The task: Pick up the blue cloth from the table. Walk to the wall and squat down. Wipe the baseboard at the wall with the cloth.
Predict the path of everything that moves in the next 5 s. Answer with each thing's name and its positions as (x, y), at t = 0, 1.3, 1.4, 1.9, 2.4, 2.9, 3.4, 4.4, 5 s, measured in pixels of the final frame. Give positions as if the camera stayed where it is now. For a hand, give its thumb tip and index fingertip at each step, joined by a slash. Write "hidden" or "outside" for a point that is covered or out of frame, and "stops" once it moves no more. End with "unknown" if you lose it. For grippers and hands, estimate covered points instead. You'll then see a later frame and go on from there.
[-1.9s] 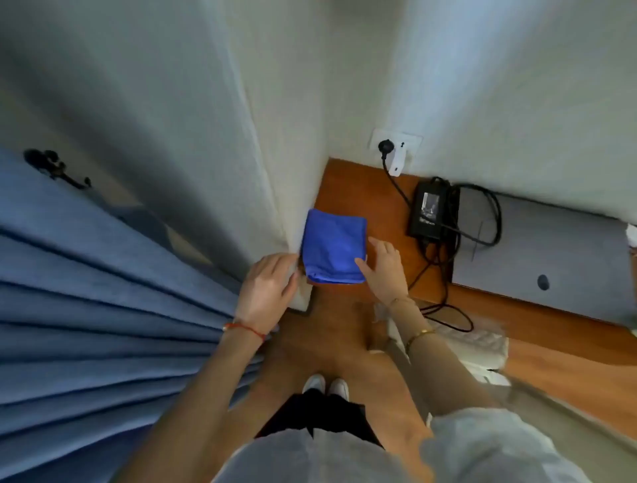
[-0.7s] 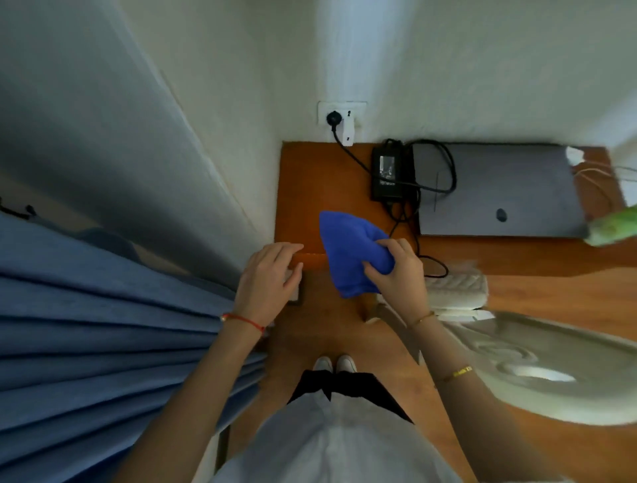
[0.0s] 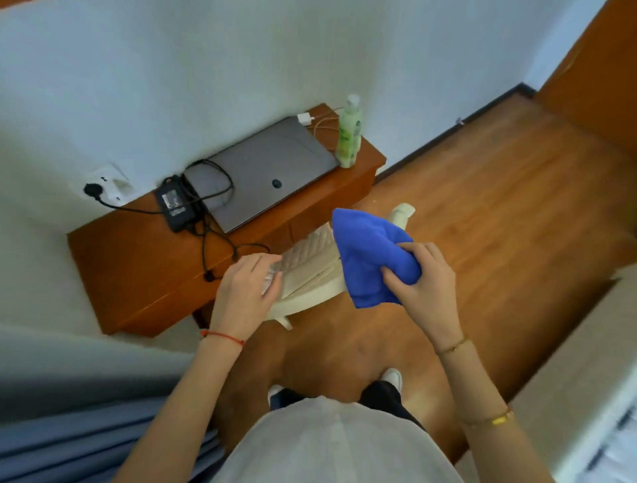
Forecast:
blue cloth: (370, 256) (560, 85) (557, 75) (563, 37) (537, 31) (485, 67) (433, 144) (396, 175) (393, 175)
left hand: (276, 277)/(276, 261) (479, 94)/(477, 90) (481, 87)/(479, 84) (495, 64)/(491, 59) (488, 48)/(478, 52) (450, 76)/(443, 77) (405, 154)/(402, 152) (375, 184)/(373, 183) (375, 182)/(373, 182)
right hand: (389, 269)/(394, 253) (560, 104)/(565, 94) (558, 93)/(562, 85) (562, 53)/(563, 45) (536, 46)/(535, 39) (489, 71)/(480, 74) (436, 148)/(433, 145) (396, 176)/(395, 170) (393, 173)/(394, 169)

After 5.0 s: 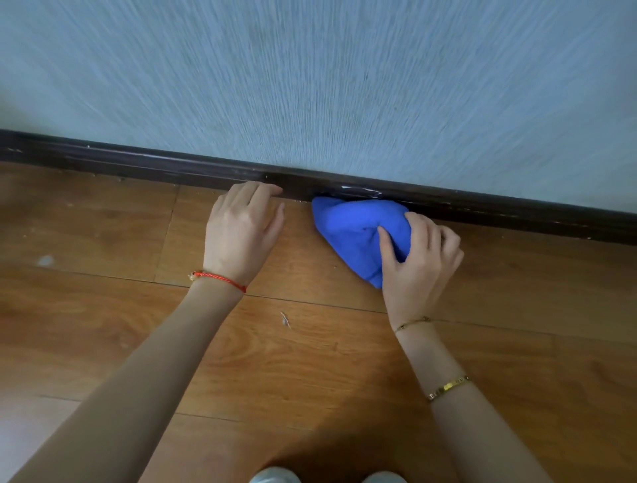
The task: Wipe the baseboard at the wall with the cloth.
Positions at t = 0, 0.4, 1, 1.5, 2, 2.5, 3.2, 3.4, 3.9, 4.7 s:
blue cloth: (365, 234) (356, 225) (361, 234) (356, 215) (358, 213) (388, 218) (310, 205) (308, 205) (305, 204) (268, 199)
left hand: (275, 202)/(273, 193) (278, 207)/(276, 194) (279, 206)/(275, 194) (267, 186)/(249, 191) (266, 234)/(254, 218) (266, 238)/(257, 217) (222, 243)/(209, 220) stops
right hand: (387, 225)/(407, 216) (336, 226)/(404, 208) (367, 240)/(391, 226) (359, 216)/(385, 207) (362, 215)/(387, 204) (386, 218)/(414, 213) (313, 210)/(335, 203) (312, 207)/(336, 201) (305, 202)/(334, 196) (277, 197)/(297, 194)

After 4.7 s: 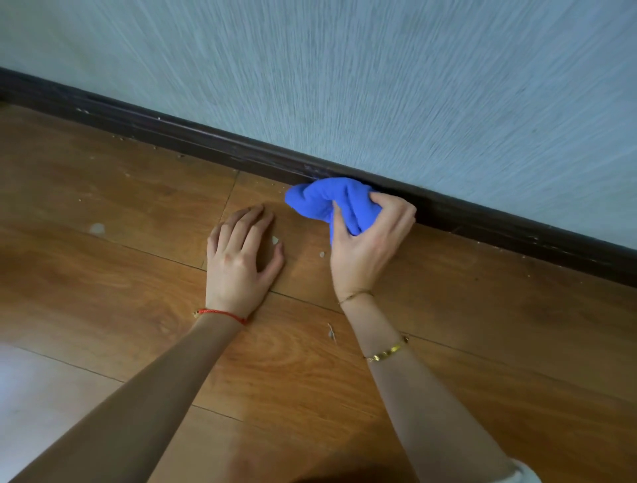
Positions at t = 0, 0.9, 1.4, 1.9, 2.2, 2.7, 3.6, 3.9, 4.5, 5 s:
blue cloth: (336, 204) (377, 216) (413, 228) (450, 238) (408, 221) (415, 221) (425, 227) (508, 256) (509, 256) (538, 268)
left hand: (275, 239)/(266, 215) (275, 239)/(266, 215) (293, 247)/(286, 220) (297, 249)/(291, 219) (298, 249)/(292, 221) (298, 249)/(291, 222) (299, 250)/(292, 222) (299, 251)/(292, 223) (368, 278)/(364, 246) (368, 278)/(364, 246)
right hand: (345, 203)/(369, 204) (381, 214)/(411, 212) (417, 226)/(448, 222) (453, 235)/(485, 234) (412, 227)/(441, 215) (418, 225)/(449, 215) (427, 233)/(458, 220) (509, 256)/(546, 256) (513, 255)/(541, 257) (540, 265)/(568, 274)

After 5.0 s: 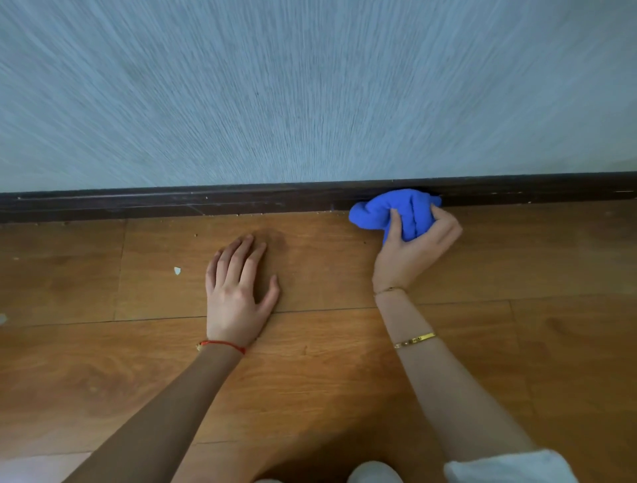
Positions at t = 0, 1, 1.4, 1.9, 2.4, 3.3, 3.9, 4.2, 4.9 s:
blue cloth: (398, 213) (359, 215) (378, 212) (336, 212) (318, 211) (320, 213) (280, 215) (320, 214) (335, 212)
left hand: (269, 272)/(257, 245) (269, 272)/(259, 245) (269, 271)/(259, 244) (268, 271)/(258, 244) (267, 271)/(256, 244) (209, 282)/(193, 256) stops
right hand: (398, 210)/(421, 210) (366, 217)/(386, 206) (378, 216)/(398, 203) (344, 217)/(359, 200) (322, 217)/(337, 199) (322, 218)/(340, 210) (288, 221)/(299, 207) (324, 217)/(341, 206) (340, 219)/(354, 205)

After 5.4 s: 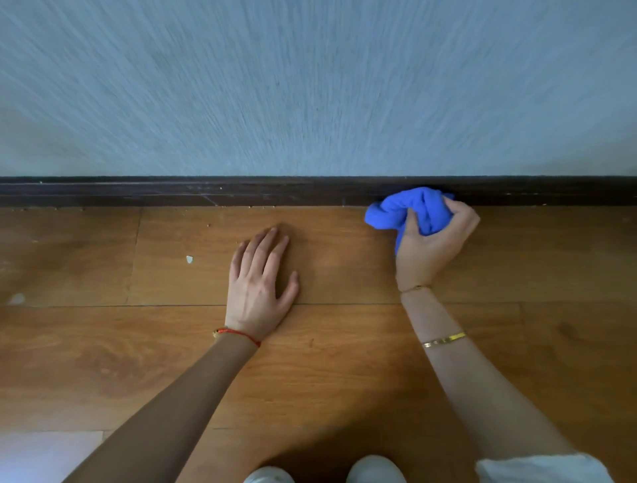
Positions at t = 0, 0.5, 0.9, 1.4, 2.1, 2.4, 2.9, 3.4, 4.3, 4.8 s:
blue cloth: (412, 210) (458, 209) (452, 210) (445, 211) (380, 211) (450, 209) (475, 212) (467, 215) (487, 211) (460, 214)
left hand: (290, 267)/(281, 236) (291, 269)/(281, 238) (291, 269)/(282, 238) (290, 268)/(282, 238) (290, 270)/(282, 239) (317, 269)/(312, 236) (374, 263)/(367, 231) (384, 268)/(372, 238) (389, 269)/(379, 238) (389, 268)/(379, 238)
right hand: (415, 215)/(437, 206) (461, 216)/(481, 206) (452, 214)/(474, 204) (451, 213)/(470, 205) (396, 219)/(408, 201) (457, 212)/(479, 201) (491, 215)/(508, 204) (484, 222)/(496, 206) (498, 219)/(513, 206) (477, 220)/(490, 207)

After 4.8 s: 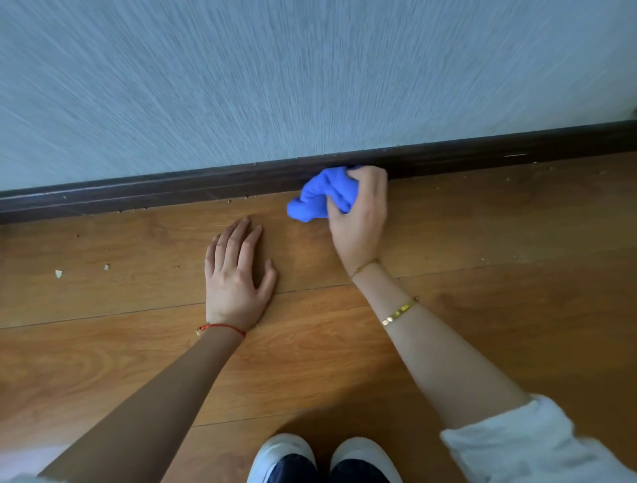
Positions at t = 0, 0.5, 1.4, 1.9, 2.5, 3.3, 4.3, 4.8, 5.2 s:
blue cloth: (325, 193) (331, 190) (388, 183) (375, 183) (359, 187) (480, 179) (546, 168) (544, 166) (531, 170)
left hand: (264, 257)/(254, 227) (264, 259)/(255, 228) (265, 258)/(254, 227) (265, 258)/(254, 227) (264, 259)/(253, 229) (353, 252)/(343, 222) (387, 238)/(367, 208) (391, 241)/(374, 209) (391, 241)/(374, 210)
right hand: (345, 198)/(352, 183) (347, 199)/(358, 179) (397, 190)/(413, 170) (382, 192)/(399, 167) (373, 194)/(383, 174) (483, 179)/(512, 156) (552, 174)/(576, 161) (552, 174)/(574, 161) (538, 176)/(561, 161)

